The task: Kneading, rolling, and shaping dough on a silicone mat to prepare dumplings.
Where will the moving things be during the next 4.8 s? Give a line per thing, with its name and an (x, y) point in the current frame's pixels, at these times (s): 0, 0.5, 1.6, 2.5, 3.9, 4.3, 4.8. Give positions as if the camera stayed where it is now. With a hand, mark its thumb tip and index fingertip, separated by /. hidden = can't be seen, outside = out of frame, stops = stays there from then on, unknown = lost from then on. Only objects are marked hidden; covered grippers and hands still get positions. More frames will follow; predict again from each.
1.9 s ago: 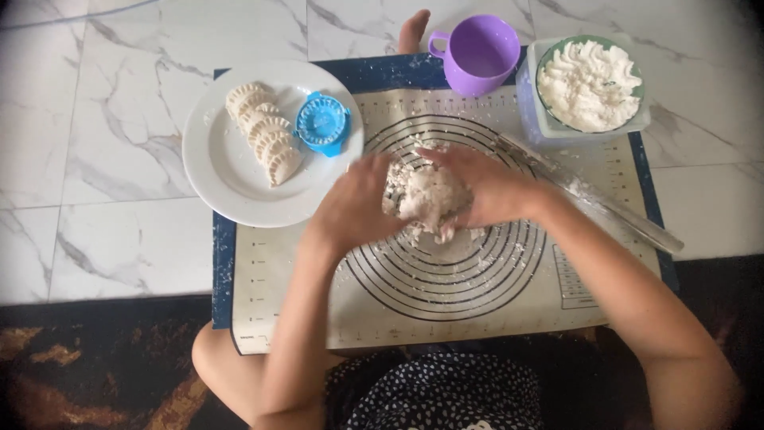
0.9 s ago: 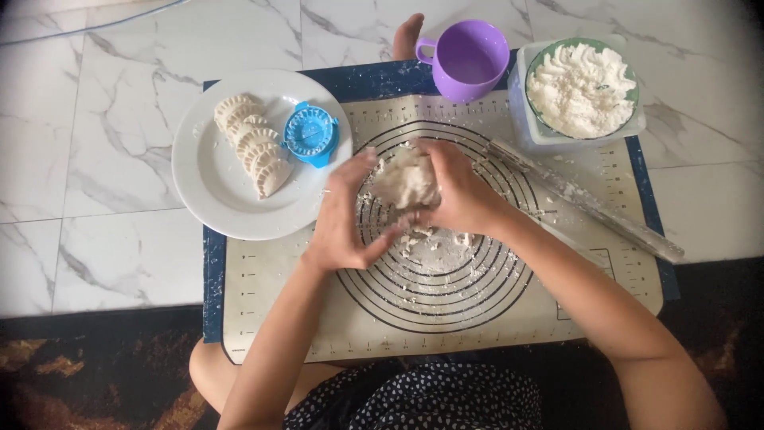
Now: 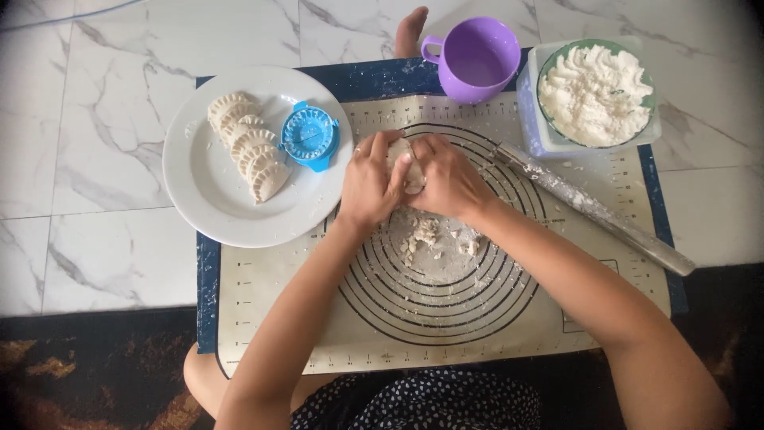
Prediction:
white dough lump: (407, 167) (415, 164) (411, 179) (412, 199) (403, 180) (399, 195) (396, 218)
left hand: (409, 158)/(400, 136) (397, 123)/(400, 143) (395, 166)/(394, 168) (422, 241)/(388, 164) (430, 240)/(391, 147) (390, 184)/(392, 155) (360, 210)/(359, 139)
right hand: (397, 187)/(411, 150) (397, 181)/(414, 156) (404, 193)/(417, 161) (411, 232)/(404, 160) (413, 173)/(407, 126) (414, 231)/(398, 172) (387, 174)/(368, 187)

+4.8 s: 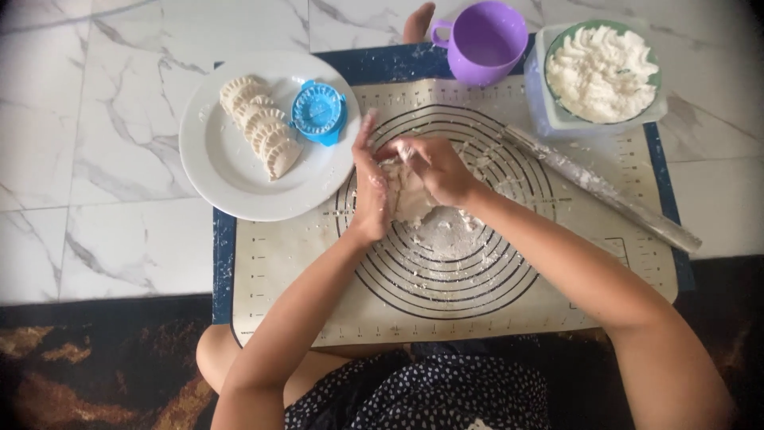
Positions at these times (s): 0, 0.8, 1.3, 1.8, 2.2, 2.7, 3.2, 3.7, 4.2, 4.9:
white dough lump: (408, 191) (404, 188) (409, 190) (407, 164) (394, 151) (369, 159) (375, 165) (375, 168) (372, 165) (372, 156)
left hand: (374, 179)/(371, 115) (388, 203)/(346, 125) (373, 171)/(341, 112) (443, 197)/(386, 125) (424, 161)/(376, 130) (364, 151)/(346, 146) (381, 161)/(352, 148) (382, 161)/(352, 148) (373, 156)/(347, 145) (373, 147)/(346, 140)
right hand: (399, 148)/(380, 163) (385, 139)/(397, 179) (387, 132)/(396, 164) (439, 107)/(422, 127) (445, 230)/(471, 164) (440, 184)/(432, 157) (446, 183)/(440, 176) (459, 190)/(451, 184) (480, 207)/(469, 203) (399, 181)/(385, 163)

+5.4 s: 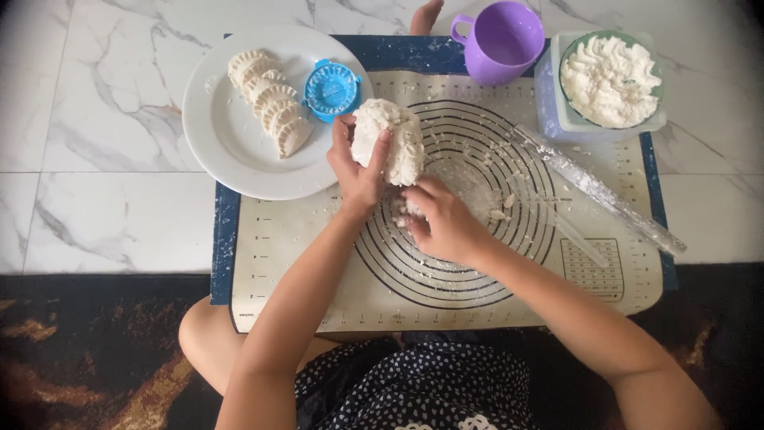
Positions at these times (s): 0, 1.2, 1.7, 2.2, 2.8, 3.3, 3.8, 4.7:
white dough lump: (388, 141) (387, 137) (389, 142) (369, 140) (370, 139) (377, 143) (378, 142) (386, 148)
left hand: (389, 131)/(362, 121) (383, 125)/(362, 117) (391, 127)/(362, 119) (352, 124)/(351, 123) (362, 124)/(351, 119) (366, 125)/(356, 121) (370, 126)/(358, 121) (381, 130)/(365, 122)
right hand: (413, 217)/(402, 200) (419, 134)/(410, 126) (453, 191)/(436, 189) (391, 161)/(377, 149) (437, 234)/(424, 231) (490, 151)/(479, 140) (514, 207)/(498, 192) (481, 215)/(466, 210)

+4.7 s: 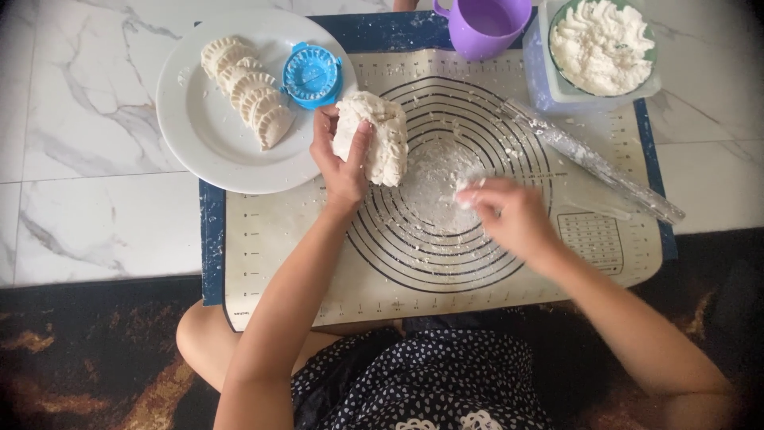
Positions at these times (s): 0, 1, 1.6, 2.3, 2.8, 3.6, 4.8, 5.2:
white dough lump: (372, 136) (397, 157) (420, 151) (418, 166) (425, 160) (424, 152) (433, 110) (426, 112)
left hand: (366, 118)/(349, 110) (413, 157)/(380, 126) (444, 168)/(413, 111) (417, 176)/(387, 91) (443, 200)/(392, 105) (436, 179)/(404, 132) (423, 109)/(402, 64) (423, 113)/(407, 84)
right hand: (474, 201)/(459, 196) (485, 205)/(473, 198) (419, 119)/(412, 96) (394, 105)/(397, 124) (402, 89)/(409, 120) (412, 81)/(424, 126) (477, 58)/(444, 42) (444, 99)/(441, 60)

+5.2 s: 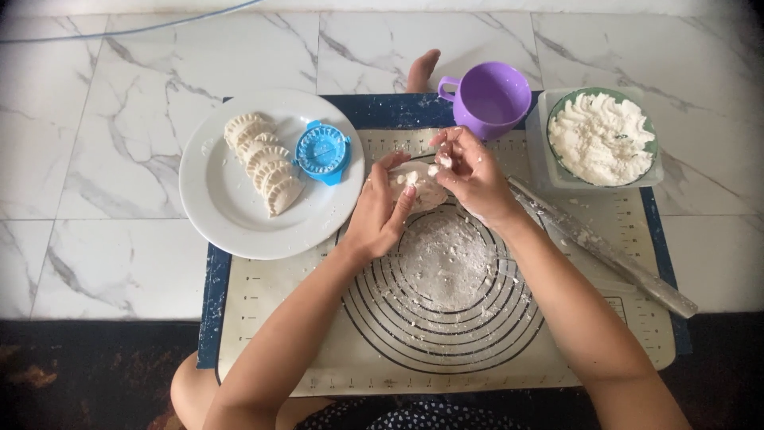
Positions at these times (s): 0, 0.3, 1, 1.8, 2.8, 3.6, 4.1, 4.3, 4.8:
white dough lump: (417, 186) (418, 188) (416, 194) (413, 190) (397, 207) (423, 209) (444, 219) stops
left hand: (412, 189)/(401, 159) (411, 189)/(401, 161) (431, 203)/(417, 177) (418, 189)/(404, 169) (366, 204)/(356, 152) (395, 185)/(397, 161) (466, 244)/(433, 185) (454, 212)/(437, 191) (444, 188)/(436, 205)
right hand: (434, 175)/(431, 142) (438, 184)/(422, 150) (442, 189)/(421, 146) (437, 182)/(430, 165) (387, 186)/(395, 190) (444, 229)/(426, 219) (467, 245)/(443, 172) (453, 242)/(444, 180) (452, 240)/(447, 195)

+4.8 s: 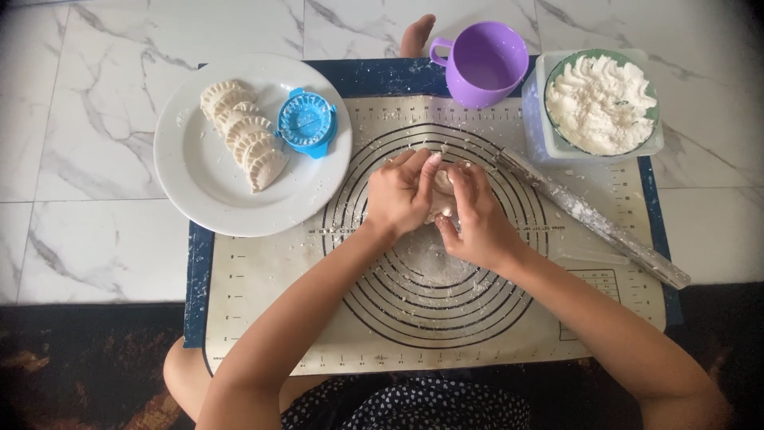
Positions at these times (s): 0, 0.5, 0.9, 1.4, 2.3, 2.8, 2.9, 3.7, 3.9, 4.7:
white dough lump: (439, 191) (438, 196) (443, 195) (445, 195) (413, 209) (415, 201) (428, 175) (447, 147) (444, 148) (435, 200)
left hand: (439, 158)/(430, 177) (438, 156)/(428, 176) (432, 160)/(425, 171) (434, 162)/(423, 171) (334, 139)/(357, 115) (326, 143)/(352, 119) (330, 141)/(356, 117) (339, 134)/(352, 111) (335, 134)/(350, 111) (405, 155)/(412, 120)
right hand: (447, 214)/(442, 167) (444, 210)/(439, 182) (484, 216)/(464, 156) (469, 205)/(447, 179) (395, 222)/(401, 198) (392, 204)/(412, 186) (399, 186)/(417, 159) (423, 156)/(442, 140) (422, 145)/(440, 130) (445, 148)/(427, 147)

